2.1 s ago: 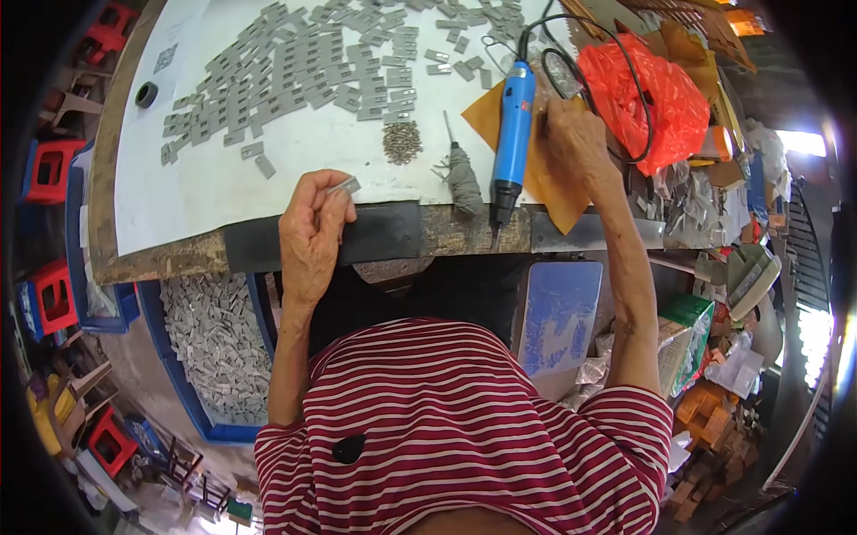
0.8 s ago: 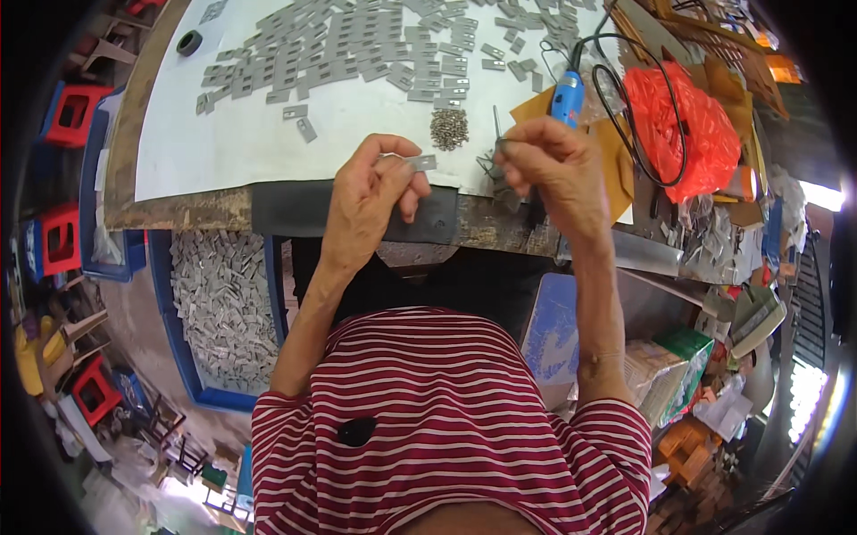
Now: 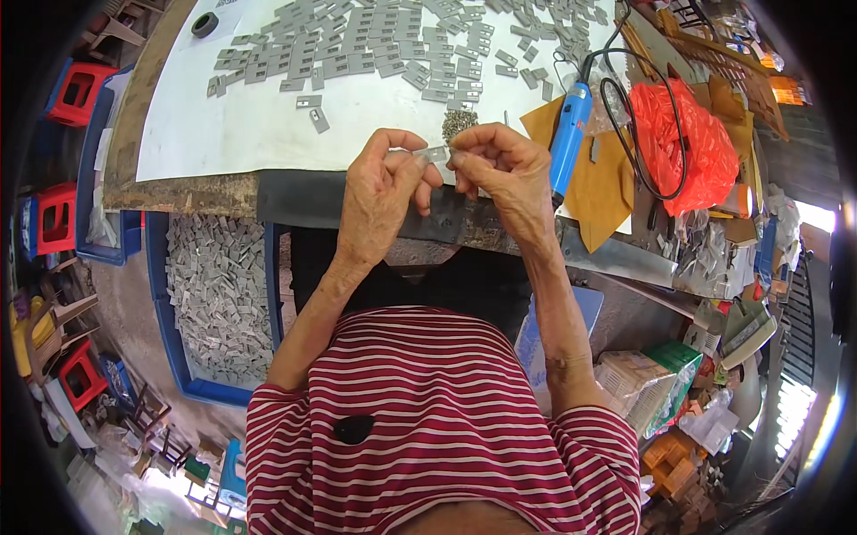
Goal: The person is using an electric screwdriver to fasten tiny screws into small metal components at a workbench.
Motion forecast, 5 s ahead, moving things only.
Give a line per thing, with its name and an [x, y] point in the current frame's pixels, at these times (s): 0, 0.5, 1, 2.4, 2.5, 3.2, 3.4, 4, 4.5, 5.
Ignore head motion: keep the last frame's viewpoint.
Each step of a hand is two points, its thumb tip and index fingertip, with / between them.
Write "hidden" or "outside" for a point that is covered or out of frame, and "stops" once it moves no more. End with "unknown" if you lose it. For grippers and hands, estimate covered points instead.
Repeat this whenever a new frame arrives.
blue electric screwdriver: [569, 138] [569, 138] [569, 138] [569, 138] [569, 138] [569, 138] [569, 138] [563, 145] [590, 154] [659, 180]
small grey slotted metal plate: [433, 155] [436, 165] [432, 171] [408, 160] [407, 160] [394, 150] [392, 134] stops
left hand: [421, 158]/[423, 149] [428, 164]/[433, 157] [426, 167]/[432, 164] [407, 175]/[401, 156] [406, 174]/[400, 156] [391, 162]/[384, 145] [391, 147]/[382, 130] [390, 141]/[384, 127] stops
right hand: [458, 156]/[452, 148] [451, 166]/[450, 151] [445, 172]/[446, 161] [427, 154]/[415, 151] [427, 154]/[414, 150] [438, 147]/[425, 137] [523, 154]/[514, 141] [556, 157]/[581, 135] [588, 158]/[609, 135] [659, 220]/[674, 118]

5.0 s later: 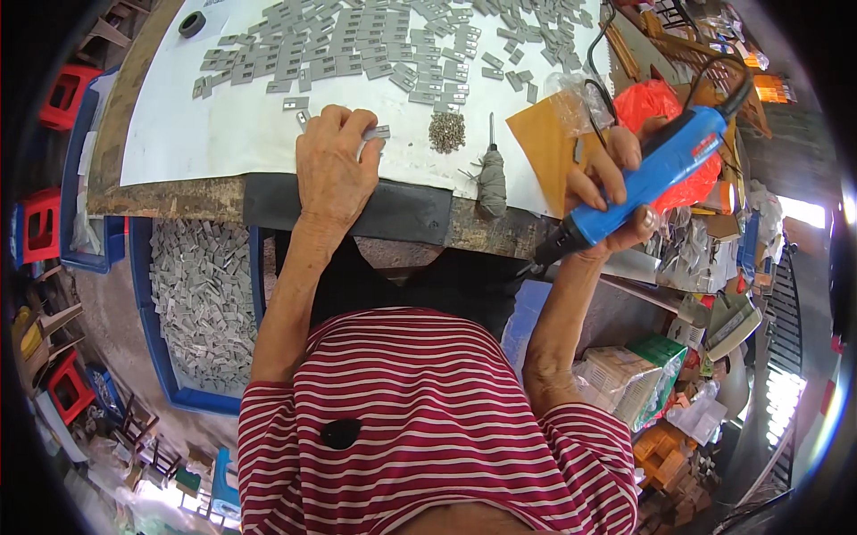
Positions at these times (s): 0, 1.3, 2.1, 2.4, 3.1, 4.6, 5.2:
blue electric screwdriver: [645, 181] [720, 259] [578, 87] [529, 86] [560, 121] [549, 143] [483, 99]
grey cloth-wrapped hand tool: [491, 181] [583, 158] [600, 211] stops
left hand: [376, 144]/[373, 126] [586, 204]/[592, 183] [389, 191]/[397, 174] [392, 190]/[399, 174] [400, 172]/[399, 151] [417, 175]/[412, 167] [413, 172]/[406, 165]
right hand: [645, 219]/[660, 120] [709, 287]/[734, 219] [506, 73]/[549, 44] [486, 64]/[514, 53] [563, 78]/[581, 70] [548, 105]/[568, 77] [468, 64]/[487, 44]

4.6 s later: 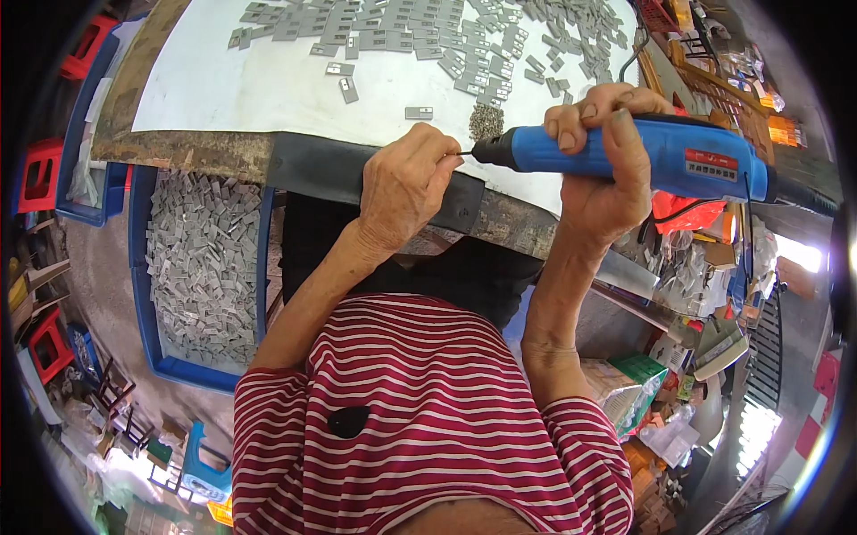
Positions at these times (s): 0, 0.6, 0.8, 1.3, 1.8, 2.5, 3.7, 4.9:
blue electric screwdriver: [629, 151] [627, 108] [625, 102] [626, 104] [632, 107] [591, 61] hidden [582, 74]
left hand: [454, 161]/[452, 152] [451, 158]/[447, 150] [451, 158]/[447, 148] [456, 164]/[454, 146] [414, 137]/[417, 117] [418, 121]/[417, 107] stops
right hand: [614, 117]/[631, 97] [569, 66]/[579, 52] [573, 62]/[582, 49] [577, 62]/[589, 54] [570, 62]/[587, 57] [514, 26]/[532, 24] unknown

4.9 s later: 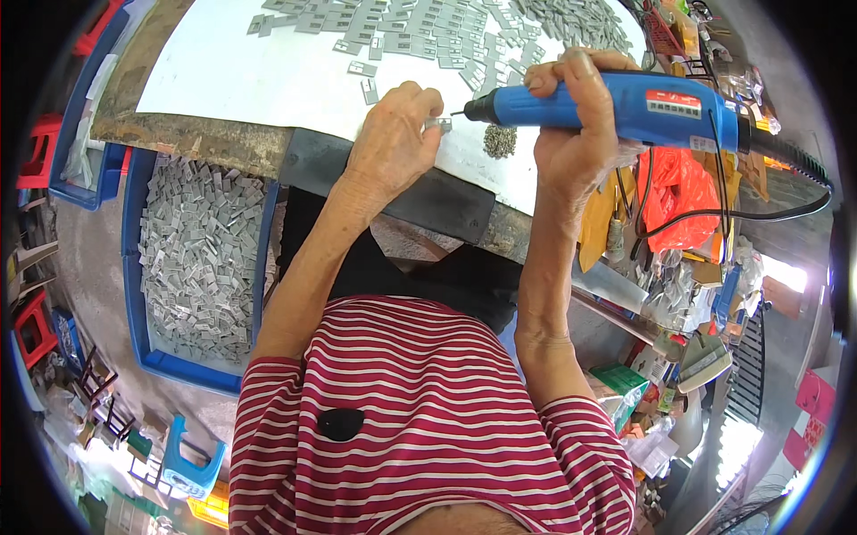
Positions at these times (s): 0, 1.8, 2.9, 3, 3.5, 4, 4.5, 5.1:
blue electric screwdriver: [611, 107] [619, 119] [635, 104] [635, 104] [632, 105] [628, 102] [618, 92] [597, 76]
left hand: [436, 128]/[434, 113] [445, 121]/[437, 113] [451, 126]/[451, 119] [452, 126]/[452, 119] [452, 132]/[450, 119] [452, 134]/[449, 114] [435, 130]/[435, 108] [441, 133]/[437, 121]
right hand: [576, 61]/[593, 55] [610, 77]/[619, 67] [614, 60]/[634, 47] [614, 59]/[633, 49] [597, 58]/[621, 47] [598, 55]/[622, 45] [564, 49]/[588, 41] [526, 42]/[546, 34]

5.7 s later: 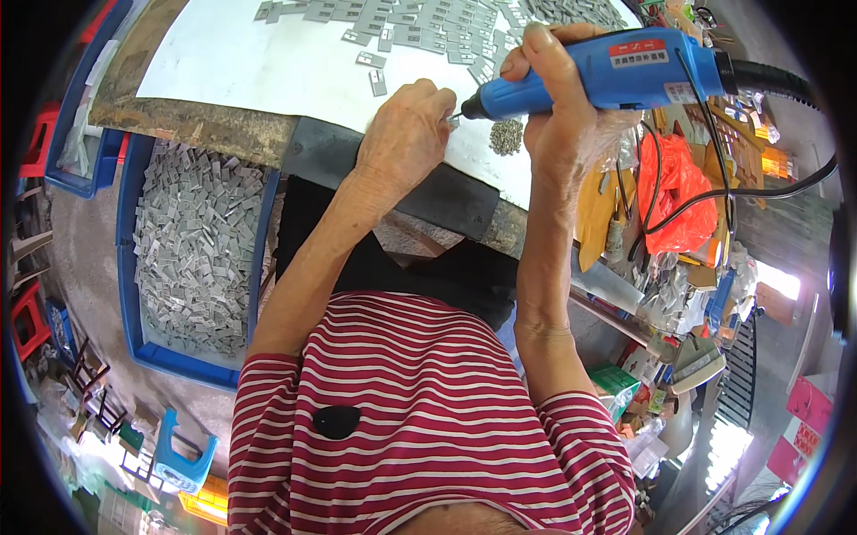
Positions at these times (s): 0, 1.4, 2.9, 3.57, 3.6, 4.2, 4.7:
blue electric screwdriver: [603, 74] [581, 61] [663, 145] [647, 168] [646, 166] [639, 171] [657, 193]
small grey slotted metal plate: [453, 122] [454, 123] [449, 120] [371, 142] [343, 149] hidden hidden
left hand: [445, 127]/[444, 115] [446, 124]/[442, 115] [442, 123]/[437, 114] [362, 144]/[371, 127] [335, 153]/[341, 136] [340, 96]/[347, 80] [396, 88]/[399, 69]
right hand: [534, 39]/[554, 30] [490, 47]/[500, 43] [630, 106]/[643, 76] [632, 137]/[641, 114] [632, 135]/[639, 112] [617, 141]/[628, 120] [630, 159]/[647, 143]

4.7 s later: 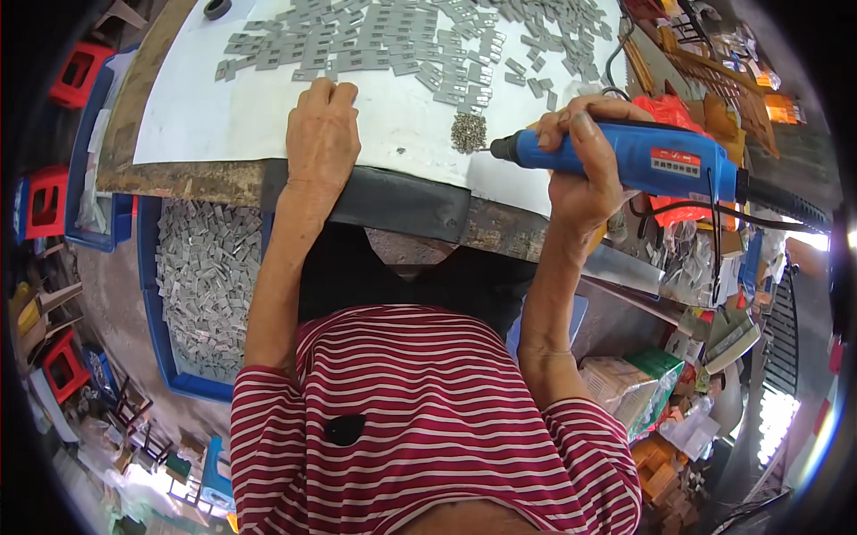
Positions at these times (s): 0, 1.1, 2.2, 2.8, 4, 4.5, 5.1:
blue electric screwdriver: [621, 155] [595, 137] [594, 131] [604, 136] [599, 136] [590, 134] [590, 132]
left hand: [354, 110]/[351, 92] [396, 146]/[403, 129] [439, 143]/[438, 132] [429, 122]/[430, 116] [438, 135]/[435, 127] stops
right hand: [580, 124]/[597, 101] [547, 105]/[561, 86] [560, 94]/[579, 75] [575, 94]/[593, 77] [603, 105]/[603, 84] [582, 102]/[582, 77] [576, 100]/[579, 73]

